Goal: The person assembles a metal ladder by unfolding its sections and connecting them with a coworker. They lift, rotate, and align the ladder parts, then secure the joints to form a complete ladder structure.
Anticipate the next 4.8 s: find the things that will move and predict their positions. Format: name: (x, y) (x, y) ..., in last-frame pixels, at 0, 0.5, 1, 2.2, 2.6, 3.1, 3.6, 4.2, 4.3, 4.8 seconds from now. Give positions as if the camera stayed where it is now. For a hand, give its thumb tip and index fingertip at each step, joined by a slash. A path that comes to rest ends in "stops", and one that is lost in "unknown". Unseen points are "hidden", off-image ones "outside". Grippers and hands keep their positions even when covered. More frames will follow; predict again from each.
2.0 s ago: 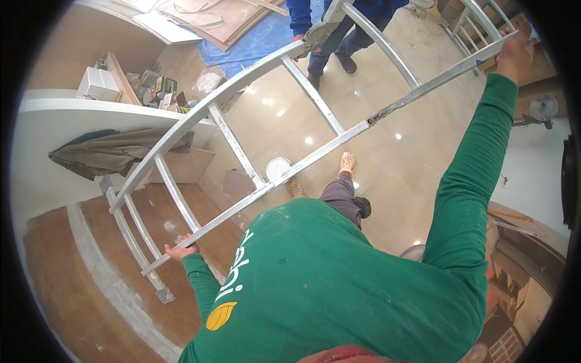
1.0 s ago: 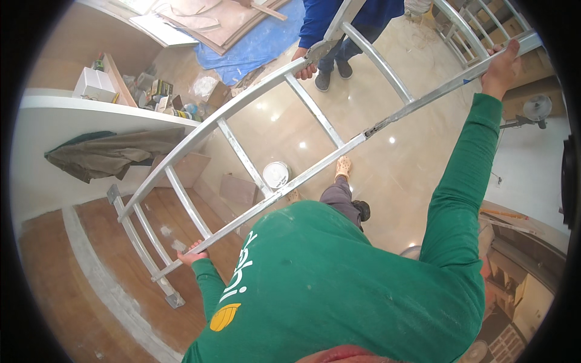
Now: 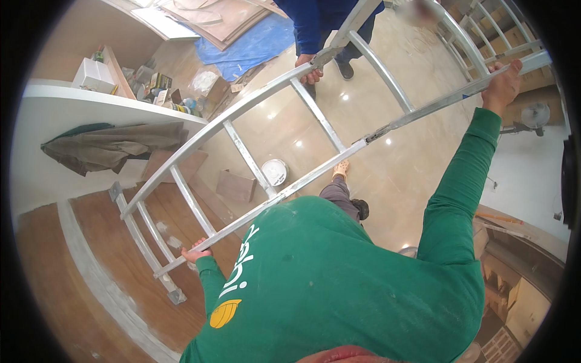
aluminum folding ladder: (345, 153) (343, 156) (344, 158) (354, 162) (372, 166) (400, 176) (440, 182) (445, 192) (435, 193) (481, 219)
left hand: (181, 248)/(192, 248) (183, 245)/(193, 245) (179, 245)/(189, 244) (165, 251)/(178, 252) (163, 269)/(179, 261) (165, 314)/(174, 276) outside/(153, 284) outside/(88, 239) outside/(93, 229) (169, 329)/(135, 212)
right hand: (519, 63)/(506, 63) (522, 64)/(511, 66) (522, 70)/(513, 70) (495, 92)/(484, 90) (470, 99)/(464, 95) (458, 91)/(458, 88) (454, 100)/(452, 91) (455, 104)/(455, 92) (490, 103)/(491, 88) unknown

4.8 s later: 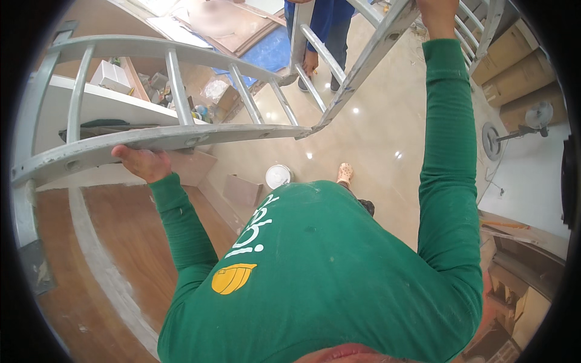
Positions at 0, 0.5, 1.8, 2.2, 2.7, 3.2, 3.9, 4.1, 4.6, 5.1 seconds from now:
aluminum folding ladder: (318, 127) (323, 97) (372, 34) outside hidden (338, 106) (338, 106) (338, 106) (338, 106) (494, 47)
left hand: (112, 160)/(125, 131) (134, 176)/(154, 160) (170, 159)/(180, 166) (228, 89)/(226, 98) unknown
right hand: outside outside/(405, 2) (362, 8)/(387, 1) (359, 17)/outside (441, 109)/(435, 104) (467, 87)/(467, 92) (513, 80)/(509, 81) (520, 69)/(516, 67) (523, 67)/(521, 67) (506, 56)/(495, 45)

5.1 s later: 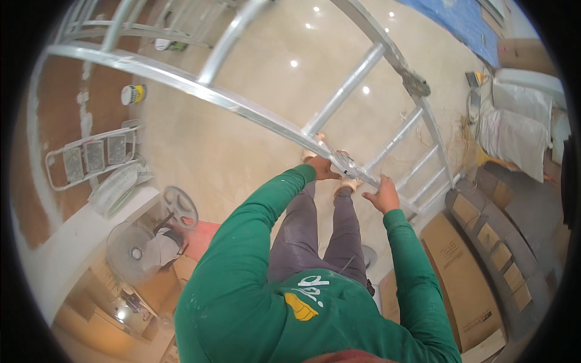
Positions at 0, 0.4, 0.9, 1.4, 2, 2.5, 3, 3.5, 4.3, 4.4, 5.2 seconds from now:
aluminum folding ladder: (313, 143) (338, 164) (339, 165) (339, 167) (334, 172) (341, 161) (386, 89) (379, 90) (384, 93) (392, 93) (362, 106)
left hand: (337, 177)/(342, 158) (352, 172)/(360, 165) (346, 172)/(354, 165) (342, 165)/(349, 164) (331, 160)/(339, 155) (374, 129)/(367, 117) (402, 106)/(408, 98) (401, 96)/(405, 94) (383, 114)/(378, 101) (390, 135)/(381, 117) (361, 133)/(359, 117)
right hand: (365, 195)/(380, 175) (364, 186)/(369, 174) (365, 188)/(368, 176) (366, 190)/(368, 176) (364, 192)/(367, 178) (383, 166)/(389, 160) (391, 143)/(370, 147) (390, 144)/(367, 150) (385, 142)/(375, 147) (400, 159)/(397, 161) (411, 179)/(406, 186)

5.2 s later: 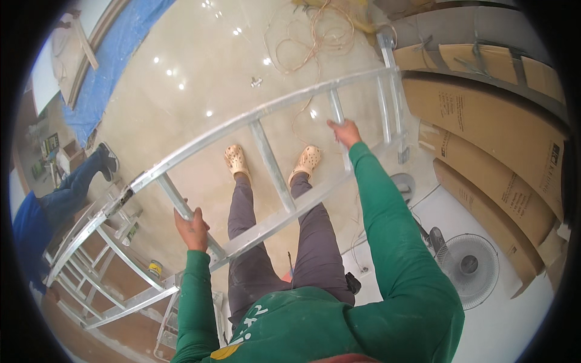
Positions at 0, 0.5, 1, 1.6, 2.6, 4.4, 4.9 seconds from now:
aluminum folding ladder: (174, 195) (164, 214) (159, 212) (145, 198) (151, 242) (124, 292) (120, 295)
left hand: (199, 208)/(187, 199) (188, 229)/(178, 219) (182, 223)/(174, 215) (200, 225)/(190, 219) (173, 187)/(168, 187) (120, 304)/(114, 297) (121, 300)/(113, 293)
right hand: (330, 120)/(337, 128) (330, 138)/(337, 146) (323, 131)/(332, 134) (351, 156)/(358, 160) (220, 235)/(241, 238) (128, 222)/(132, 216) (152, 199)/(161, 185)

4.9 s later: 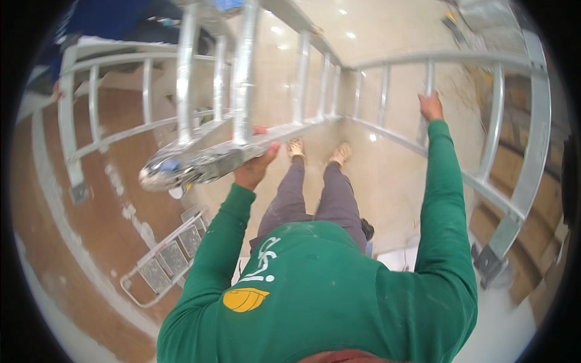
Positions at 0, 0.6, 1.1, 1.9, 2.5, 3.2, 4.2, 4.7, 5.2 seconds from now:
aluminum folding ladder: (236, 152) (234, 130) (208, 141) (220, 141) (231, 136) (220, 162) (267, 157) (297, 185) (294, 185)
left hand: (277, 147)/(261, 132) (207, 192)/(195, 183) (182, 180)/(168, 133) (174, 131)/(173, 144) (174, 138)/(169, 151) (180, 142)/(177, 152) (207, 65)/(193, 53) (243, 77)/(227, 66) (259, 87)/(247, 77)
right hand: (419, 93)/(430, 93) (336, 129)/(342, 112) (254, 153)/(261, 132) (265, 155)/(279, 129) outside outside (318, 91)/(323, 98) (380, 125)/(385, 132) (397, 145)/(401, 153)

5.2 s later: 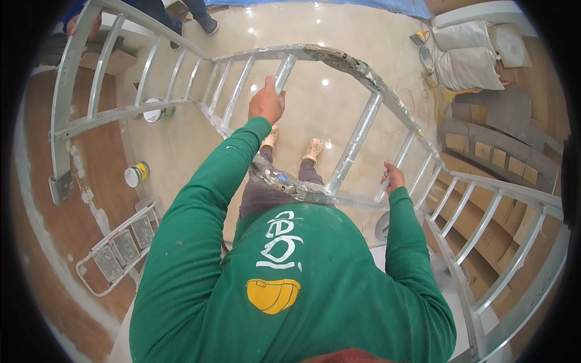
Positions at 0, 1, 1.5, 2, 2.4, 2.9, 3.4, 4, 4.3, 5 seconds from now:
aluminum folding ladder: (300, 189) (305, 188) (317, 197) (306, 199) (280, 178) (282, 162) (123, 165) (186, 161) (196, 173) (209, 221)
left hand: (282, 93)/(272, 80) (287, 98)/(275, 83) (301, 205)/(301, 182) (292, 195)/(305, 185) (254, 170)/(264, 160) (240, 150)/(247, 111) (41, 91)/(46, 88) stops
right hand: (385, 162)/(387, 168) (382, 165)/(382, 171) (384, 164)/(385, 171) (384, 162)/(385, 170) (363, 139)/(364, 147) (370, 128)/(383, 131) (549, 195)/(551, 201) (517, 205)/(513, 208) (515, 199)/(509, 203) (532, 202)/(511, 197)

